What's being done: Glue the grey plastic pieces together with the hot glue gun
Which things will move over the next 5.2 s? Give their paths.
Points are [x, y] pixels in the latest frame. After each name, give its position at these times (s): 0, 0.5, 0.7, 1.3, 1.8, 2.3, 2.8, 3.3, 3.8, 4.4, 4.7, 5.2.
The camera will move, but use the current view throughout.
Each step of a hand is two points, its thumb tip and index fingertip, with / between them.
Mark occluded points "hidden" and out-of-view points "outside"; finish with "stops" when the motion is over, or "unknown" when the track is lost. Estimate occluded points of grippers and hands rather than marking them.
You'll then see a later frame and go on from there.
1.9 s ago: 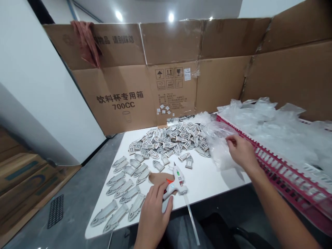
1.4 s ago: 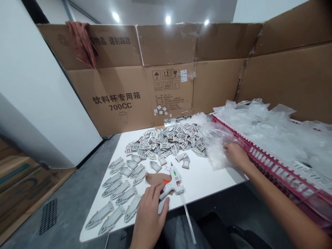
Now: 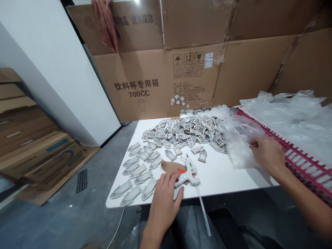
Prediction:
grey fish-shaped plastic piece: [197, 149] [197, 149] [197, 149] [197, 149] [197, 149] [197, 150] [221, 157] [216, 166] stops
right hand: [254, 144]/[250, 144] [223, 146]/[218, 145] [208, 150]/[204, 151] [204, 151]/[202, 152] [208, 158]/[204, 160] [193, 149]/[192, 149] [226, 154]/[224, 149] [223, 162]/[227, 169] [245, 148]/[244, 148] [243, 151]/[240, 150] [223, 172]/[215, 169] [223, 178]/[213, 170]

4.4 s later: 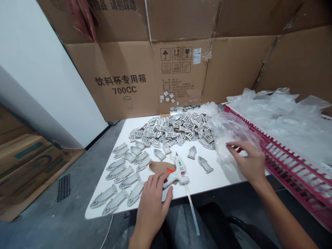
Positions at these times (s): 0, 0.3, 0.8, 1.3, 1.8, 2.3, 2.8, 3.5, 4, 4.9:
right hand: [229, 148]/[226, 147] [212, 170]/[204, 167] [212, 176]/[202, 168] [209, 170]/[203, 165] [203, 166]/[202, 161] [206, 162]/[206, 163] [211, 172]/[206, 170] [208, 176]/[205, 172] [207, 175]/[205, 173] [205, 163]/[204, 163]

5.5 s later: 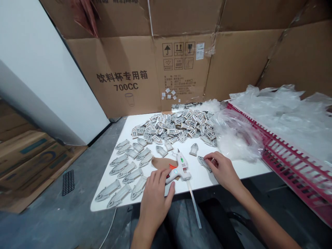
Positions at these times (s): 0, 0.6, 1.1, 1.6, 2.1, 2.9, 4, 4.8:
grey fish-shaped plastic piece: [204, 163] [204, 163] [195, 162] [203, 159] [206, 155] [209, 157] stops
small translucent film piece: hidden hidden hidden hidden hidden [210, 156] [227, 169] [220, 175]
left hand: [172, 182]/[173, 172] [185, 171]/[184, 165] [195, 160]/[190, 157] [203, 163]/[207, 160] [203, 156]/[208, 153] [209, 156]/[209, 155] [221, 180]/[235, 178] [212, 176]/[217, 183]
right hand: [206, 159]/[204, 161] [206, 167]/[206, 161] [200, 166]/[200, 158] [206, 161]/[206, 160] [208, 162]/[206, 160] [213, 158]/[212, 163] [230, 182]/[231, 185] [227, 182]/[227, 181]

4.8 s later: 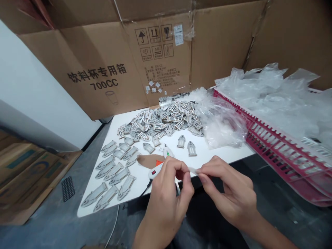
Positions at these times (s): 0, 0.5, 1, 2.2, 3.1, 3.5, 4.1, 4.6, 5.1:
small translucent film piece: [193, 170] [199, 161] [185, 179] hidden hidden hidden hidden hidden hidden
left hand: [185, 173]/[188, 180] [152, 196]/[153, 223] [166, 206]/[164, 201] [184, 153]/[185, 163] [193, 168]/[193, 155] [197, 170]/[198, 164] [199, 172]/[198, 164] [202, 165]/[197, 159] [190, 159]/[194, 162]
right hand: [201, 177]/[197, 177] [203, 164]/[202, 171] [189, 180]/[190, 189] [196, 149]/[192, 149] [196, 150]/[192, 147] [198, 154]/[191, 149] [198, 154]/[192, 152] [221, 127]/[217, 124] [216, 128]/[216, 127]

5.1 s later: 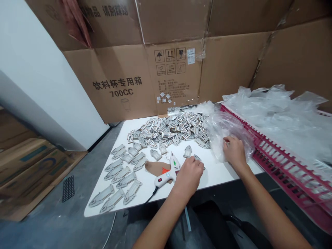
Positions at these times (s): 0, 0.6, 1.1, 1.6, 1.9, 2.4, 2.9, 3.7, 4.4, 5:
grey fish-shaped plastic piece: [163, 149] [163, 149] [163, 149] [174, 182] [197, 224] [203, 221] [192, 217] [179, 192] [182, 192] [181, 197]
left hand: [197, 170]/[201, 173] [168, 143]/[163, 145] [164, 145]/[160, 143] [179, 176]/[177, 171] [208, 224]/[202, 216] [210, 229]/[204, 214] [192, 203]/[188, 201] [184, 192]/[184, 189] [186, 192]/[188, 190] [187, 191]/[185, 194]
right hand: [223, 141]/[223, 139] [229, 144]/[226, 142] [229, 141]/[227, 138] [233, 144]/[230, 140] [236, 145]/[233, 143] [233, 137]/[231, 137] [225, 157]/[227, 156] [184, 198]/[184, 194] [183, 197]/[189, 189] [183, 211]/[185, 197]

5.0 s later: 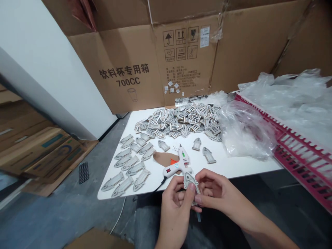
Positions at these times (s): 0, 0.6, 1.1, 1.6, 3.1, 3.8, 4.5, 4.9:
grey fish-shaped plastic piece: [191, 187] [188, 183] [191, 183] [202, 173] [201, 163] stops
grey fish-shaped plastic piece: hidden hidden hidden hidden hidden [187, 165] [185, 188] [185, 184]
left hand: [198, 182]/[194, 185] [195, 182]/[191, 178] [192, 184]/[182, 180] [200, 193]/[200, 180] [174, 132]/[175, 130] [189, 167]/[181, 153] [193, 196]/[181, 177] [188, 189]/[181, 172]
right hand: [194, 202]/[195, 188] [191, 201]/[192, 189] [194, 198]/[189, 173] [202, 181]/[198, 165] [254, 136]/[252, 136] [222, 171]/[217, 167] [209, 196]/[190, 189] [198, 196]/[188, 186]

